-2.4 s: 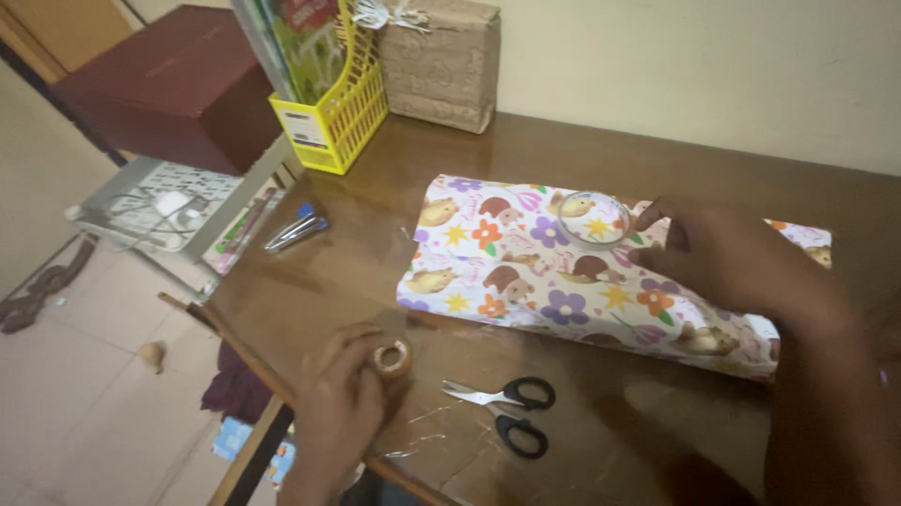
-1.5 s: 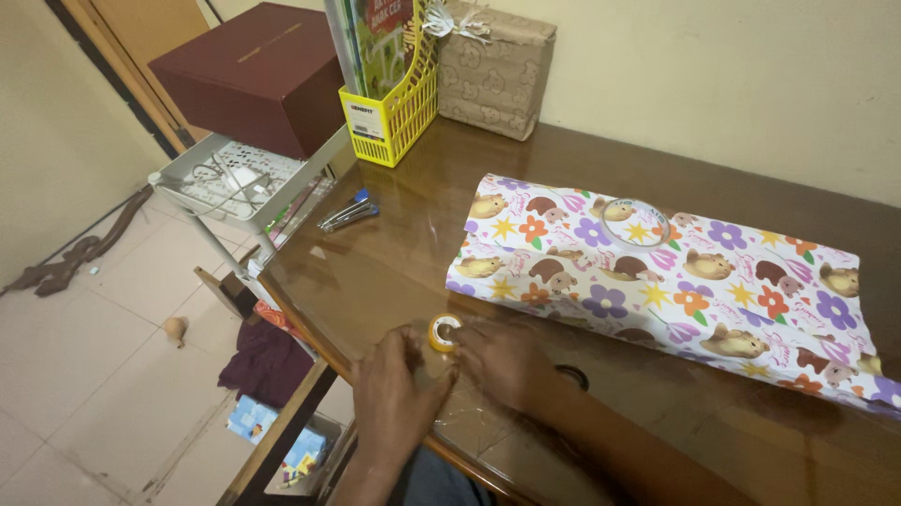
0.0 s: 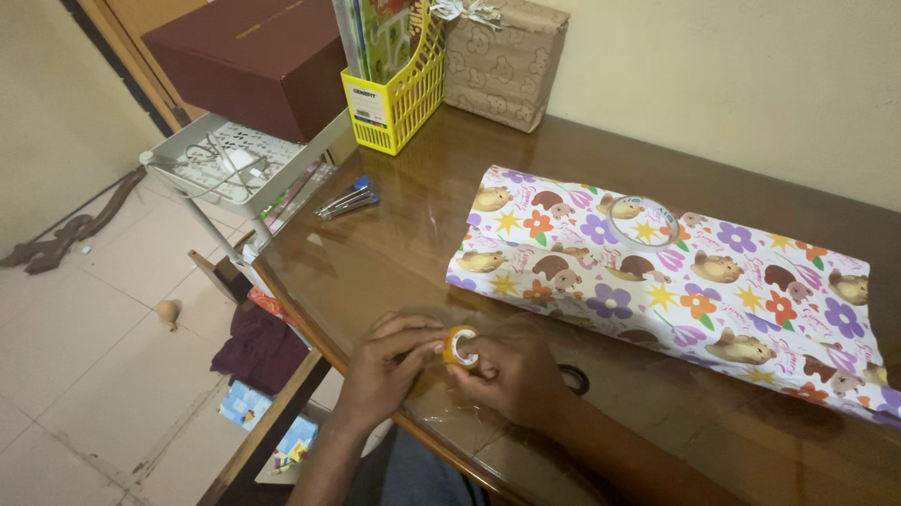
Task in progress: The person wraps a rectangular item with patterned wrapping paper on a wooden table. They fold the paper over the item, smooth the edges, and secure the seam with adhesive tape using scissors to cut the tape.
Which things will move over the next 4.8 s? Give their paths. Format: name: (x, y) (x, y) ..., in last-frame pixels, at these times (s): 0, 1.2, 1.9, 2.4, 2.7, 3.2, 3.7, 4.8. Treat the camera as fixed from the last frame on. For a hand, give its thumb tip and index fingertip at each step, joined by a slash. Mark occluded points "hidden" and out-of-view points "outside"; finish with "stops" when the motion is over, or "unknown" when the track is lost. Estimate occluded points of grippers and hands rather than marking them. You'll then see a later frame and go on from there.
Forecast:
small yellow tape roll: (462, 347) (458, 336) (477, 325) (677, 210) (733, 175) (665, 203) (660, 239) (564, 400)
left hand: (439, 349)/(445, 330) (439, 351)/(453, 329) (458, 317)/(466, 304) (644, 206)/(653, 186) (705, 170)/(712, 155) (636, 207)/(641, 189) (629, 238)/(636, 221) (579, 433)/(592, 380)
right hand: (453, 376)/(459, 356) (477, 357)/(465, 333) (501, 331)/(483, 332) (740, 223)/(691, 217) (815, 185)/(741, 176) (708, 214)/(722, 256) (699, 238)/(692, 248) (600, 371)/(594, 371)

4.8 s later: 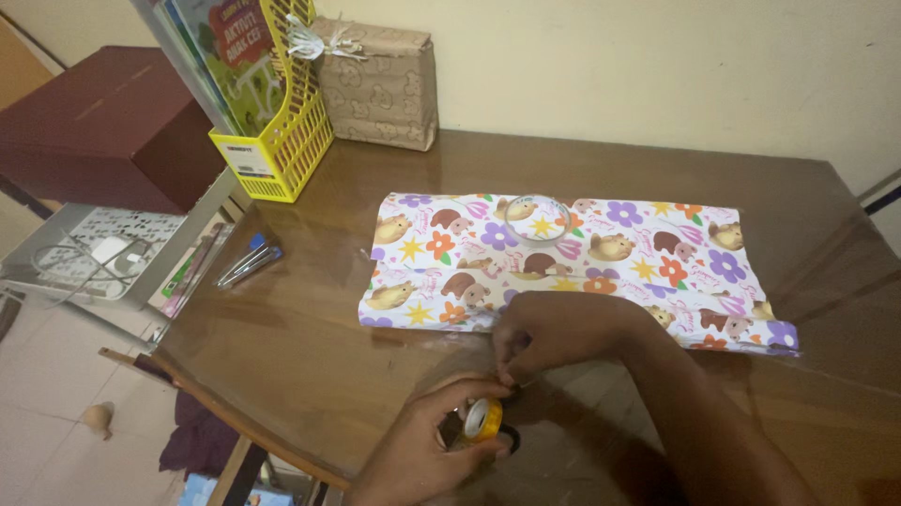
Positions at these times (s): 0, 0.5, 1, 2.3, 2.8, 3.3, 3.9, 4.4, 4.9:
small yellow tape roll: (483, 420) (436, 412) (436, 416) (439, 414) (442, 419) (436, 414) (436, 411) (443, 410) (443, 408)
black-handled scissors: (508, 439) (464, 419) (493, 427) (489, 405) (522, 407) (486, 418) (481, 410) stops
left hand: (502, 451)/(506, 393) (446, 442)/(440, 380) (443, 442)/(442, 380) (450, 453)/(446, 377) (452, 454)/(442, 363) (449, 444)/(436, 355) (446, 443)/(443, 362) (451, 437)/(439, 358) (448, 435)/(437, 351)
right hand: (512, 382)/(510, 382) (494, 415)/(486, 400) (522, 442)/(506, 410) (523, 420)/(501, 389) (547, 427)/(520, 386) (521, 436)/(498, 403) (520, 430)/(490, 392) stops

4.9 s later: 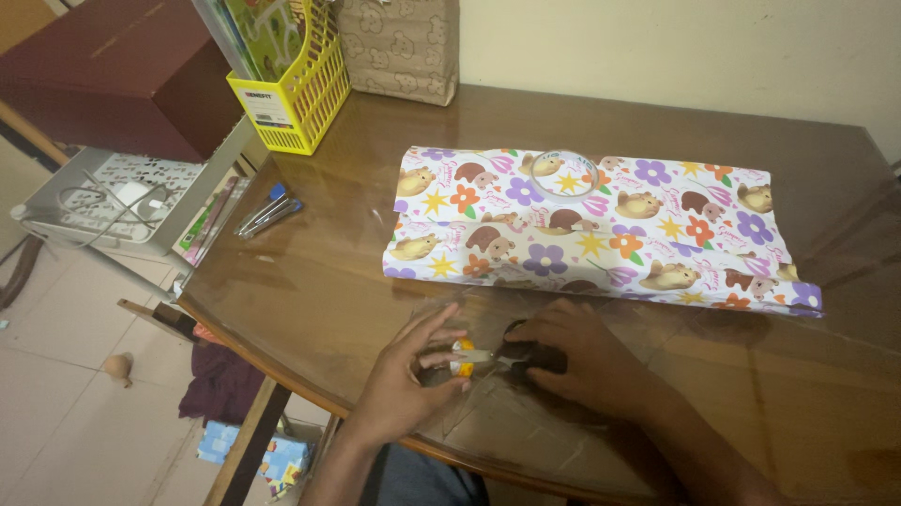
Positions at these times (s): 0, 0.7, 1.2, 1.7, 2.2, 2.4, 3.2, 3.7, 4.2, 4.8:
black-handled scissors: (507, 358) (507, 359) (508, 362) (506, 361) (513, 365) (514, 366) (529, 375) stops
left hand: (467, 383)/(458, 302) (467, 386)/(455, 300) (467, 386)/(456, 302) (463, 384)/(455, 303) (467, 388)/(464, 305) (465, 387)/(465, 305) (463, 389)/(465, 308) (438, 352)/(441, 301) (477, 380)/(483, 344) (507, 378)/(514, 336)
right hand: (534, 381)/(514, 341) (530, 385)/(513, 344) (534, 388)/(513, 343) (537, 372)/(524, 335) (532, 393)/(519, 347) (536, 398)/(519, 349) (548, 382)/(534, 358) (543, 346)/(540, 329) (523, 353)/(518, 319) (525, 347)/(522, 322)

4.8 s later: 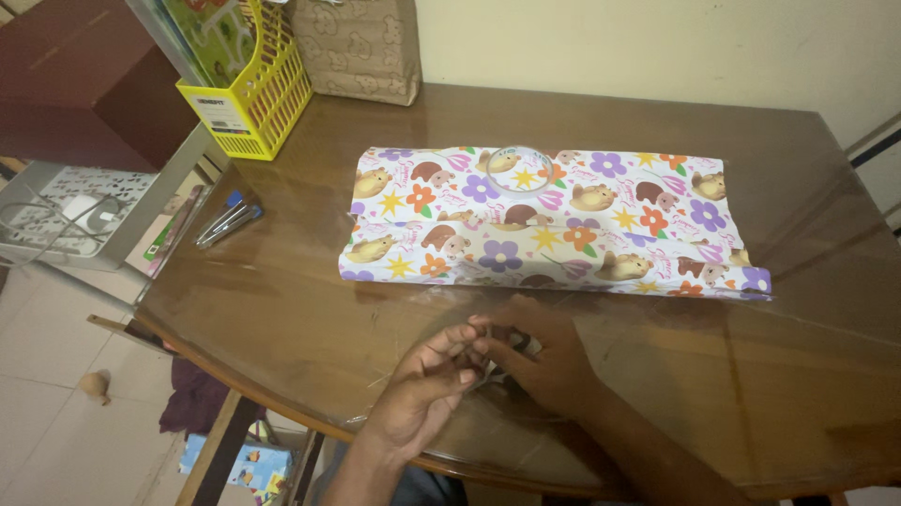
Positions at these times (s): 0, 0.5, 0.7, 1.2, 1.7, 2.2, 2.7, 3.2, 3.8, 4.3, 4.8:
floral animal-print wrapping paper: (546, 222) (546, 222) (546, 222) (537, 214) (535, 217) (537, 217) (532, 216) (528, 215) (528, 213) (535, 218) (535, 217)
left hand: (468, 378)/(474, 335) (467, 376)/(475, 331) (444, 316)/(446, 275) (501, 268)/(491, 210) (482, 270)/(478, 224) (454, 269)/(448, 235) (476, 267)/(464, 234) (478, 266)/(466, 234) (474, 263)/(462, 235) (474, 265)/(460, 239) (474, 264)/(460, 242)
right hand: (484, 346)/(479, 321) (493, 345)/(494, 337) (501, 345)/(505, 340) (533, 300)/(539, 291) (553, 285)/(559, 280) (584, 268)/(589, 269) (583, 272)/(587, 276) (654, 241)/(646, 244) (481, 208)/(481, 220) (485, 217)/(482, 227) (483, 222)/(482, 228)

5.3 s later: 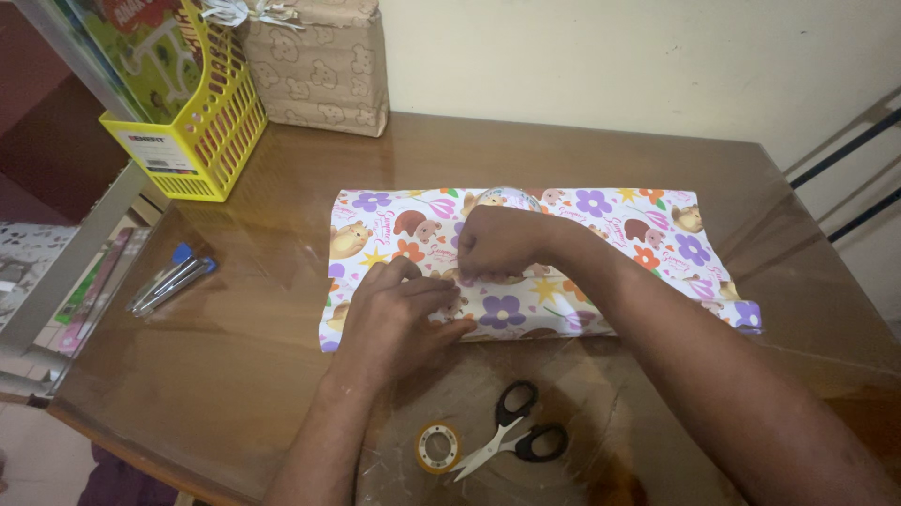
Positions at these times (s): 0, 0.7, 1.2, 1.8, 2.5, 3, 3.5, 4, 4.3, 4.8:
small yellow tape roll: (438, 447) (438, 447) (438, 447) (438, 447) (438, 447) (443, 454) (473, 377) (543, 267) (539, 277) (534, 287)
left hand: (468, 325)/(451, 301) (469, 325)/(453, 294) (470, 325)/(452, 299) (470, 326)/(453, 298) (430, 393)/(458, 356) (442, 500)/(463, 418) (482, 421)/(468, 324) (562, 300)/(552, 234) (553, 304)/(545, 252) (545, 301)/(546, 265)
right hand: (468, 274)/(473, 280) (469, 276)/(503, 271) (470, 278)/(471, 275) (472, 326)/(463, 271) (529, 400)/(517, 390) (522, 410)/(509, 393) (523, 385)/(514, 368) (553, 301)/(557, 277) (549, 309)/(544, 295) (549, 321)/(544, 308)

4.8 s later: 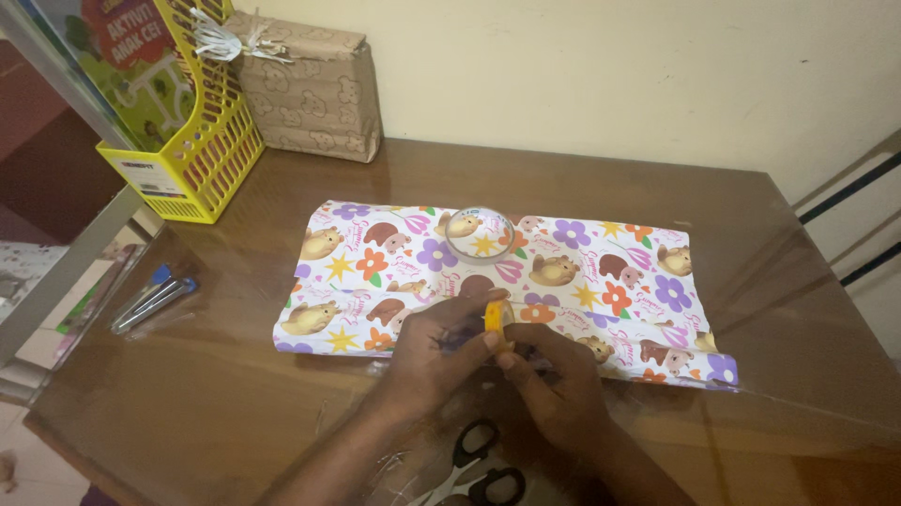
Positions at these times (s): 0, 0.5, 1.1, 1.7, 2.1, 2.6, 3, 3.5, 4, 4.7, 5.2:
small yellow tape roll: (494, 320) (497, 330) (498, 334) (506, 343) (507, 346) (502, 346) (504, 349) (500, 336) (514, 342) stops
left hand: (492, 337)/(502, 298) (489, 329)/(497, 297) (497, 346)/(495, 299) (489, 334)/(494, 303) (494, 335)/(496, 313) (486, 323)/(490, 304) (492, 337)/(496, 315) (487, 321)/(499, 303) (499, 333)/(499, 315) stops
right hand: (503, 357)/(500, 342) (507, 358)/(505, 340) (517, 354)/(514, 339) (519, 361)/(514, 342) (514, 369)/(512, 344) (510, 383)/(503, 357) (506, 379)/(507, 362) (517, 355)/(507, 347) (530, 354)/(522, 348) (529, 355)/(529, 363) (530, 355)/(526, 367)

